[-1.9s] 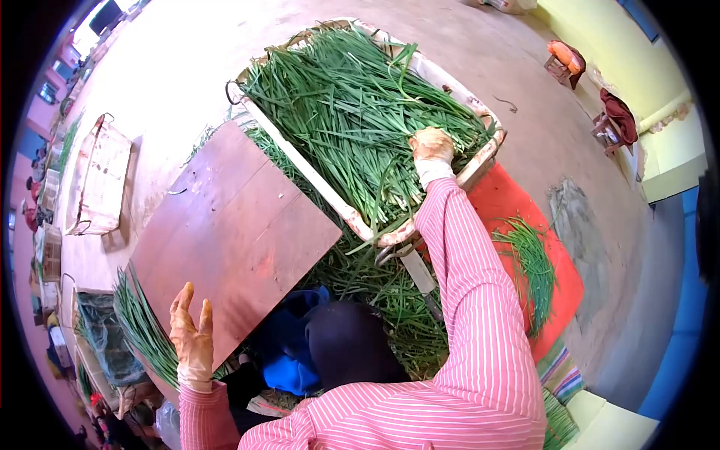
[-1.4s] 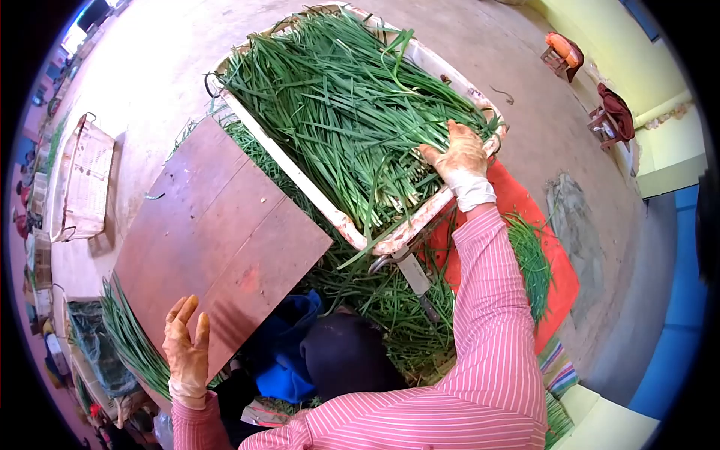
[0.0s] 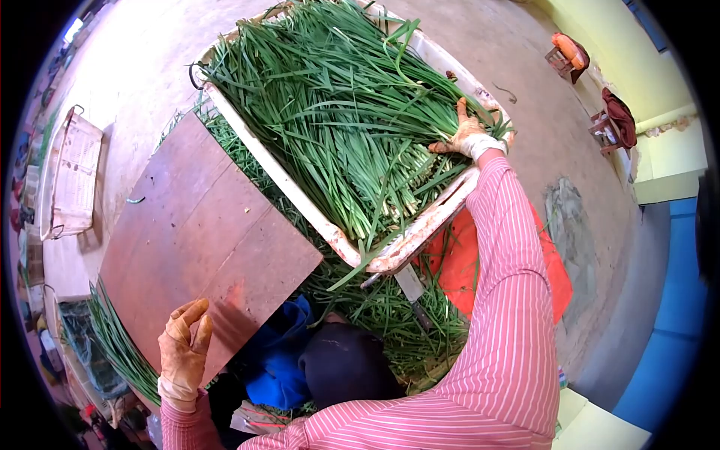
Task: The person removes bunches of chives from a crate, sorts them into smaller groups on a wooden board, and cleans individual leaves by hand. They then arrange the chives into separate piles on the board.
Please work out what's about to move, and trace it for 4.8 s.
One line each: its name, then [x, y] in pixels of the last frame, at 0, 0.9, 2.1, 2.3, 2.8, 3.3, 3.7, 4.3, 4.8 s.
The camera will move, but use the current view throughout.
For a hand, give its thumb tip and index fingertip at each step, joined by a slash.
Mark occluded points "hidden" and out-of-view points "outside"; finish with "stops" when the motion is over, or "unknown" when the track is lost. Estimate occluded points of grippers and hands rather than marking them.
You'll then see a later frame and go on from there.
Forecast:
large bunch of chives: [354, 163] [354, 163] [374, 169] [373, 168] [374, 176] [384, 174] [368, 166] [311, 211] [115, 313]
left hand: [208, 323]/[204, 308] [222, 323]/[222, 311] [381, 190]/[396, 194] [384, 193]/[396, 196] [382, 193]/[399, 199] [377, 191]/[394, 193] [368, 190]/[388, 191] [291, 342]/[326, 304] [142, 394]/[144, 374]
right hand: [431, 153]/[468, 100] [421, 149]/[460, 103] [449, 152]/[498, 104] [431, 164]/[460, 100] [449, 139]/[457, 102] [433, 186]/[440, 177] [387, 176]/[397, 173] [315, 310]/[410, 208] [135, 384]/[144, 302]

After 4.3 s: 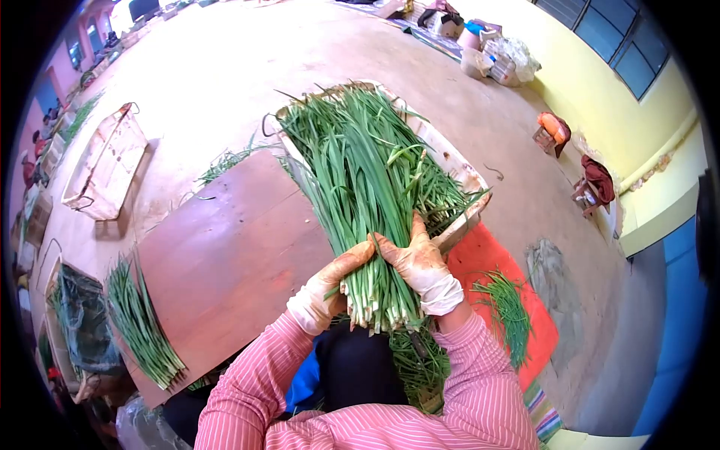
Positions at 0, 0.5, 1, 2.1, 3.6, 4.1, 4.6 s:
large bunch of chives: [367, 208] [210, 238] [202, 278] [166, 307] [229, 240] [216, 262] [216, 262]
small handful of chives: hidden hidden hidden hidden hidden [205, 222] [185, 305]
left hand: [361, 250]/[377, 240] [201, 304]/[213, 288] [214, 334]/[208, 333] [174, 351]/[188, 343] [238, 267]/[238, 261] [188, 322]/[193, 314] [192, 329]/[195, 324]
right hand: [372, 241]/[417, 212] [205, 289]/[261, 225] [220, 290]/[225, 248] [206, 372]/[209, 364] [241, 241]/[251, 222] [240, 251]/[227, 222] [209, 312]/[210, 302]

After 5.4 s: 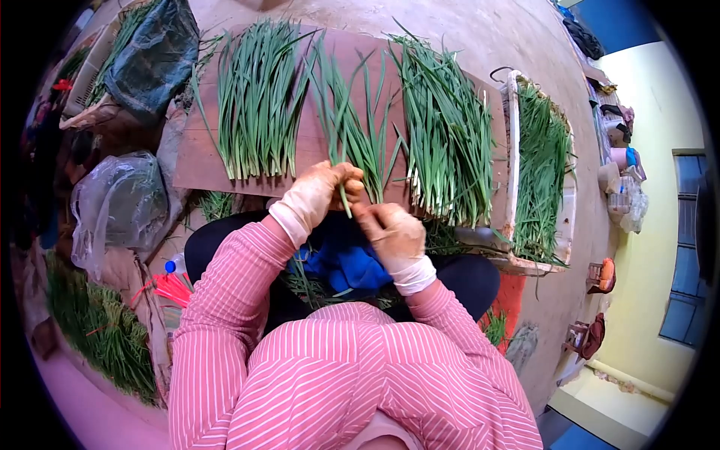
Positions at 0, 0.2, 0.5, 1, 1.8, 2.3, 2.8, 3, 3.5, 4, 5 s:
small handful of chives: [354, 137] [355, 136] [351, 135] [356, 135] [332, 130] [328, 132] [352, 137] [364, 134] [416, 135] [429, 150] [364, 149]
left hand: [351, 167]/[357, 177] [343, 156]/[348, 164] [360, 166]/[356, 182] [367, 165]/[355, 185] [342, 154]/[349, 168] [347, 166]/[350, 175] [363, 174]/[370, 174] [372, 175]/[377, 170] [396, 199]/[402, 189] [391, 211]/[399, 205] [386, 191]/[388, 210]
right hand: [358, 211]/[372, 214] [389, 189]/[398, 192] [364, 201]/[376, 200] [368, 196]/[369, 210] [361, 254]/[374, 277] [348, 204]/[346, 217] [348, 221]/[346, 236] [397, 197]/[388, 209] [535, 131]/[548, 112] [489, 122]/[482, 122] [357, 221]/[353, 226]

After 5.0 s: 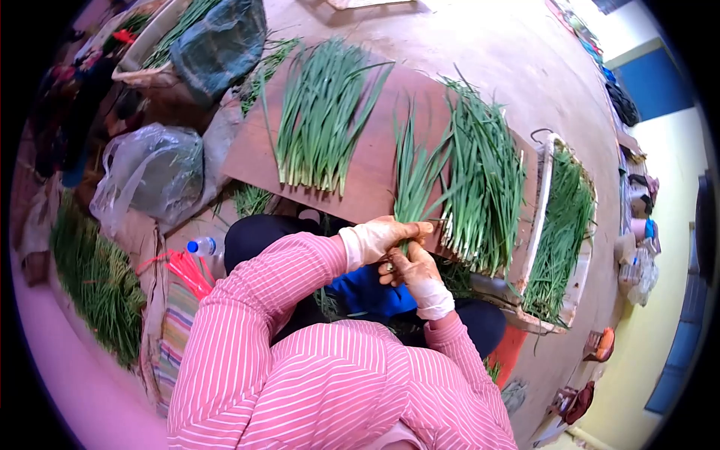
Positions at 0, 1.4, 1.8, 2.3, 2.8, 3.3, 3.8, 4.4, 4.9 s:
neat pile of cleaned chives: [322, 118] [322, 118] [322, 118] [322, 118] [322, 118] [329, 115] [338, 119] [331, 114] [331, 114]
small handful of chives: [413, 186] [393, 127] [403, 147] [360, 114] [248, 100] hidden hidden hidden hidden
left hand: [425, 228]/[422, 245] [417, 149]/[420, 154] [426, 159]/[411, 165] [384, 140]/[377, 142] [258, 115]/[251, 123] [310, 101]/[282, 90] [328, 105]/[300, 87] [345, 102]/[322, 80] [421, 186]/[414, 159]
right hand: [393, 249]/[387, 253] [428, 224]/[432, 214] [398, 216]/[394, 221] [368, 214]/[375, 202] [381, 204]/[386, 200] [355, 168]/[373, 147] [349, 185]/[374, 156] [546, 245]/[550, 235] [525, 158]/[530, 167]

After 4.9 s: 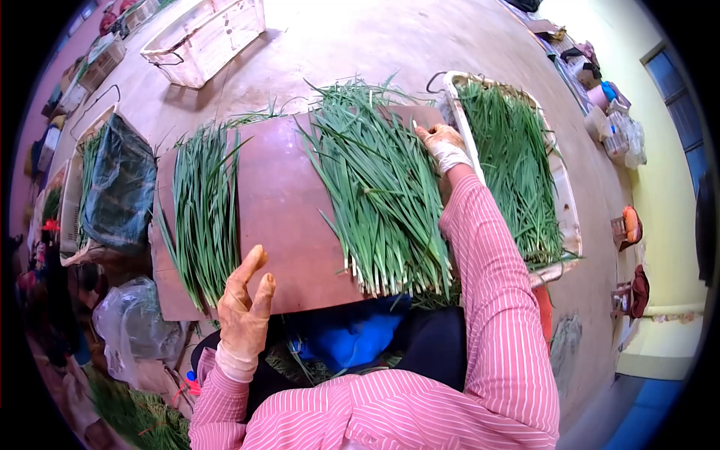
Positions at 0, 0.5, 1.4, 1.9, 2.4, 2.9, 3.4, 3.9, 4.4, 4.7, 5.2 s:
few loose chive stalks: hidden [409, 135] [413, 136] [524, 84] [290, 278] [292, 281] [301, 264] [277, 292] [257, 288] stops
left hand: [269, 281]/[254, 253] [254, 295]/[254, 272] [254, 309]/[267, 297] [259, 302]/[274, 291] [236, 291]/[241, 283] [278, 312]/[281, 318] [260, 301]/[280, 299] [286, 311]/[308, 309] [273, 302]/[293, 306] [275, 304]/[302, 306] [272, 305]/[296, 305]
right hand: [417, 129]/[432, 132] [400, 86]/[405, 92] [410, 69]/[404, 81] unknown

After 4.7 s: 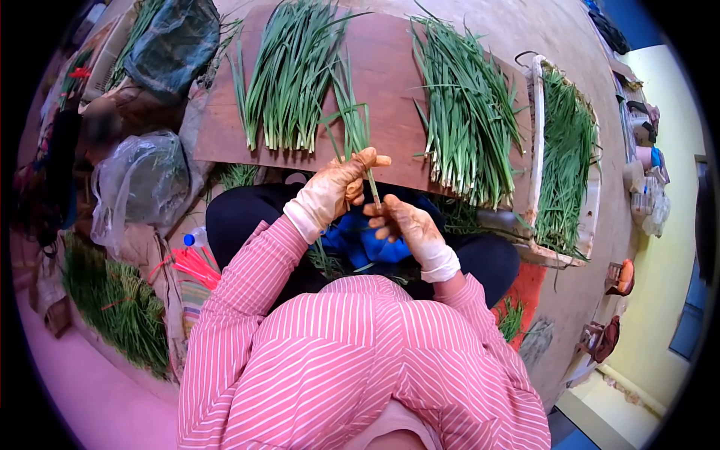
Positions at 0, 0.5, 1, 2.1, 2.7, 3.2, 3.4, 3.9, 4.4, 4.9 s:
few loose chive stalks: [356, 133] [351, 130] [363, 131] [391, 115] [348, 123] [363, 136] [367, 140] [357, 138] [358, 125] [338, 63]
left hand: [367, 150]/[386, 165] [366, 148]/[382, 161] [377, 157]/[392, 168] [380, 163]/[384, 170] [365, 138]/[384, 150] [371, 147]/[393, 158] [379, 155]/[398, 172] [378, 144]/[390, 159] [381, 137]/[393, 151] [365, 104]/[382, 101]
right hand: [392, 203]/[375, 216] [386, 204]/[381, 202] [374, 185]/[374, 190] [377, 208]/[378, 221] [408, 211]/[401, 213] [379, 194]/[370, 207] [377, 192]/[368, 208] [351, 224]/[350, 243] [356, 220]/[356, 234] [374, 177]/[373, 169]

